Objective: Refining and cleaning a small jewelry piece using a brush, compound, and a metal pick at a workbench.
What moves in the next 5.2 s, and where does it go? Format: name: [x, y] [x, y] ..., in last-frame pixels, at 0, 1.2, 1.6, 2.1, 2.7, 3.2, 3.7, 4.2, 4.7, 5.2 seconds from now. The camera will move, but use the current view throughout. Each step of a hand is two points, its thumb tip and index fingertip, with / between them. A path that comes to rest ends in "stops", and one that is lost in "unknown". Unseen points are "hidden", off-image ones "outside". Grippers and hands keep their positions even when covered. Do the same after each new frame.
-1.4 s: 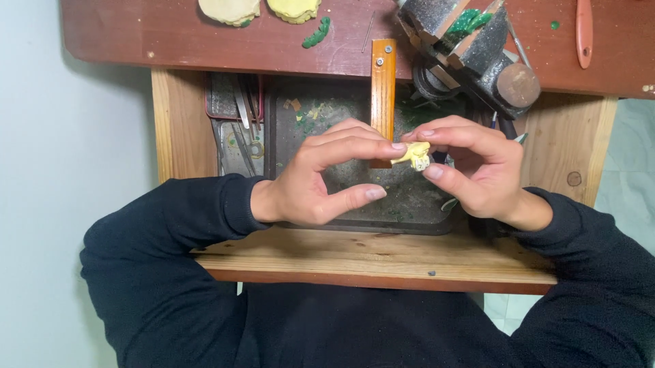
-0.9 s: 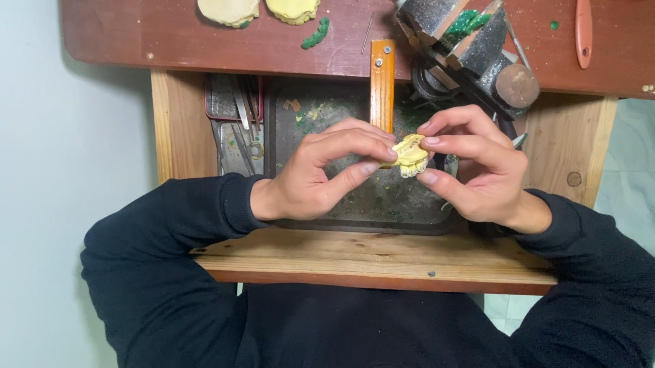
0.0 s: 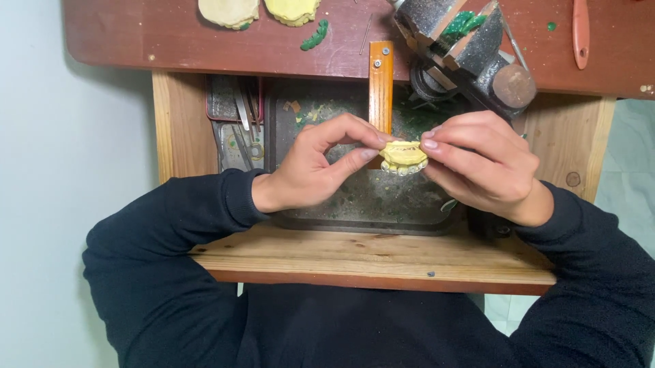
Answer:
yellow dental cast: [403, 154] [401, 145] [401, 145] [401, 145] [402, 153] [400, 150] [395, 156] [395, 171] [396, 177] [393, 177]
silver teeth grill: [404, 169] [402, 160] [402, 159] [402, 159] [406, 167] [407, 159] [406, 147] [402, 154] [403, 158] [400, 159]
left hand: [375, 153]/[383, 144] [378, 137]/[375, 135] [378, 139]/[375, 135] [378, 141]/[374, 136] [383, 164]/[379, 152] [381, 158]/[375, 148] [382, 171]/[374, 157] [381, 176]/[376, 163] [381, 172]/[376, 163] [391, 191]/[394, 155]
right hand: [420, 157]/[427, 143] [419, 150]/[430, 134] [420, 148]/[427, 131] [421, 146]/[427, 132] [410, 150]/[414, 134] [409, 159]/[417, 136] [415, 173]/[406, 147] [413, 174]/[399, 167] [416, 174]/[407, 176] [407, 171]/[398, 177]

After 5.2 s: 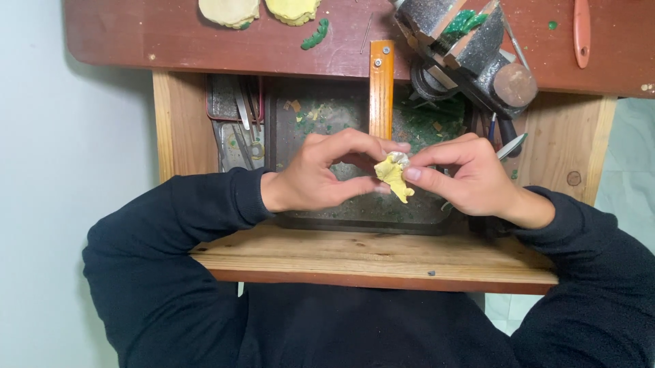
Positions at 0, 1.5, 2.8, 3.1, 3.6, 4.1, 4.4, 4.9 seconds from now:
left hand: [392, 190]/[394, 154] [392, 181]/[388, 166] [390, 179]/[396, 145] [391, 178]/[397, 149] [392, 181]/[387, 141] [391, 180]/[383, 149] [391, 181]/[380, 152] [390, 177]/[375, 158]

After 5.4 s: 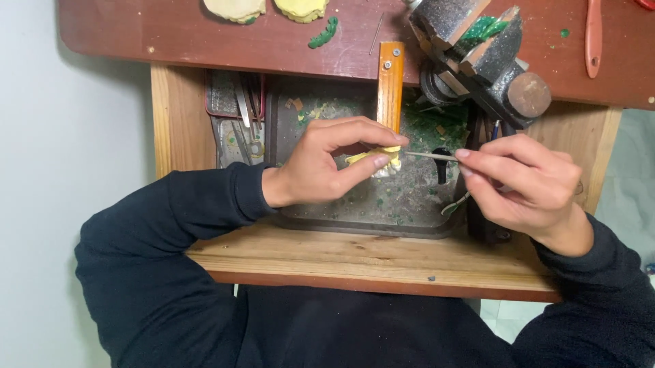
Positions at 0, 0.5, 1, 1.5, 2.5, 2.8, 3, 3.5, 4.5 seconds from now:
yellow dental cast: [385, 157] [395, 161] [397, 162] [398, 162] [399, 165] [399, 166] [398, 166] [397, 166] [393, 161]
thin metal file: [442, 156] [426, 175] [416, 176] [415, 175] [409, 177] stops
left hand: [390, 157]/[400, 144] [390, 161]/[400, 153] [391, 161]/[404, 153] [390, 160]/[404, 152] [392, 166]/[404, 161] [392, 166]/[404, 162] [391, 166]/[404, 163] [390, 165]/[403, 161] [385, 159]/[398, 153]
right hand: [469, 158]/[464, 154] [457, 180]/[448, 170] [443, 180]/[435, 170] [443, 181]/[434, 170] [438, 178]/[430, 172] [438, 180]/[429, 171] [437, 182]/[429, 173] stops

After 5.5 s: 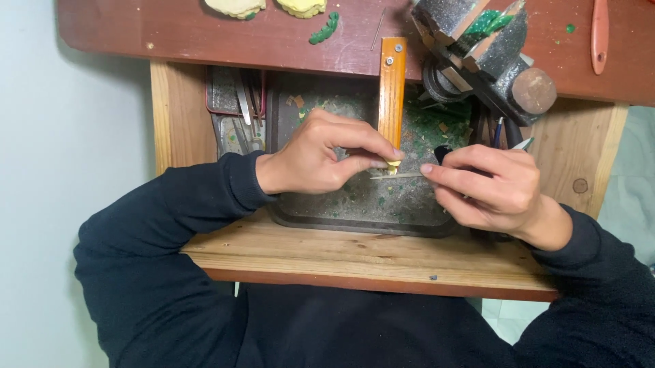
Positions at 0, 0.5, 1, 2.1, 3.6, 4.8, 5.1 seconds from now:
yellow dental cast: [393, 164] [388, 154] [392, 155] [393, 157] [408, 176] [408, 183] [403, 157]
silver teeth grill: [387, 172] [390, 164] [396, 161] [402, 163] [413, 181] [412, 187] [410, 161]
thin metal file: [411, 175] [512, 109] [633, 30] [592, 51] stops
left hand: [387, 160]/[399, 156] [381, 152]/[390, 145] [388, 158]/[389, 152] [388, 158]/[390, 160] [394, 185]/[414, 184] [389, 181]/[412, 187] [394, 166]/[407, 160]
right hand: [434, 174]/[427, 172] [626, 152]/[611, 165] [626, 32]/[629, 12] unknown

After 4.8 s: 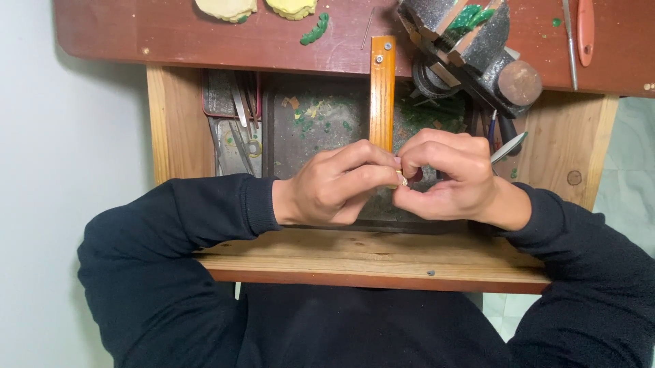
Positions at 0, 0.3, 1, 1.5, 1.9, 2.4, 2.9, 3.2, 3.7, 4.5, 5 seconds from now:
yellow dental cast: [399, 177] [393, 151] [385, 168] [391, 167] [392, 164] [388, 170] [240, 22] [189, 13] [178, 14] outside outside
silver teeth grill: [403, 181] [400, 155] [398, 169] [405, 164] [406, 161] [416, 158] [434, 157] [429, 157] [429, 162] [423, 180] [407, 187]
left hand: [381, 176]/[403, 181] [385, 160]/[396, 153] [382, 164]/[401, 153] [391, 177]/[401, 150] [394, 181]/[402, 148] [388, 185]/[394, 144] [244, 27]/[232, 1] [184, 11]/outside [169, 20]/outside outside outside
right hand: [385, 168]/[408, 179] [386, 158]/[409, 153] [390, 160]/[403, 159] [398, 161]/[408, 161] [407, 156]/[411, 158] [416, 159]/[420, 154] [437, 165]/[439, 148] [436, 168]/[439, 148] [432, 175]/[438, 157] [407, 190]/[428, 177] [401, 188]/[417, 182]

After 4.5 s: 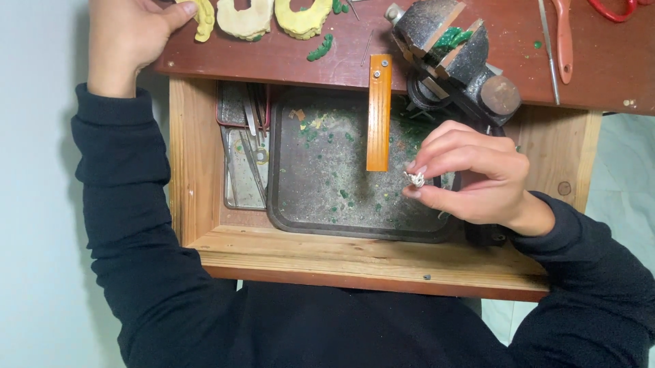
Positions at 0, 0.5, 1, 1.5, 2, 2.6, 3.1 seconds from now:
silver teeth grill: [414, 179] [400, 184] [394, 175] [389, 163] [350, 71] [348, 63] [346, 64]
left hand: [190, 6]/[164, 17] [227, 11]/outside [407, 192]/[412, 153] [385, 170]/[390, 164] [344, 83]/[338, 88] [337, 71]/[337, 71] [337, 69]/[331, 69]
right hand: [401, 188]/[419, 176] [395, 185]/[409, 179] [407, 180]/[408, 183] [408, 162]/[403, 163] [402, 162]/[397, 157] [397, 174]/[394, 166] [400, 178]/[393, 170]

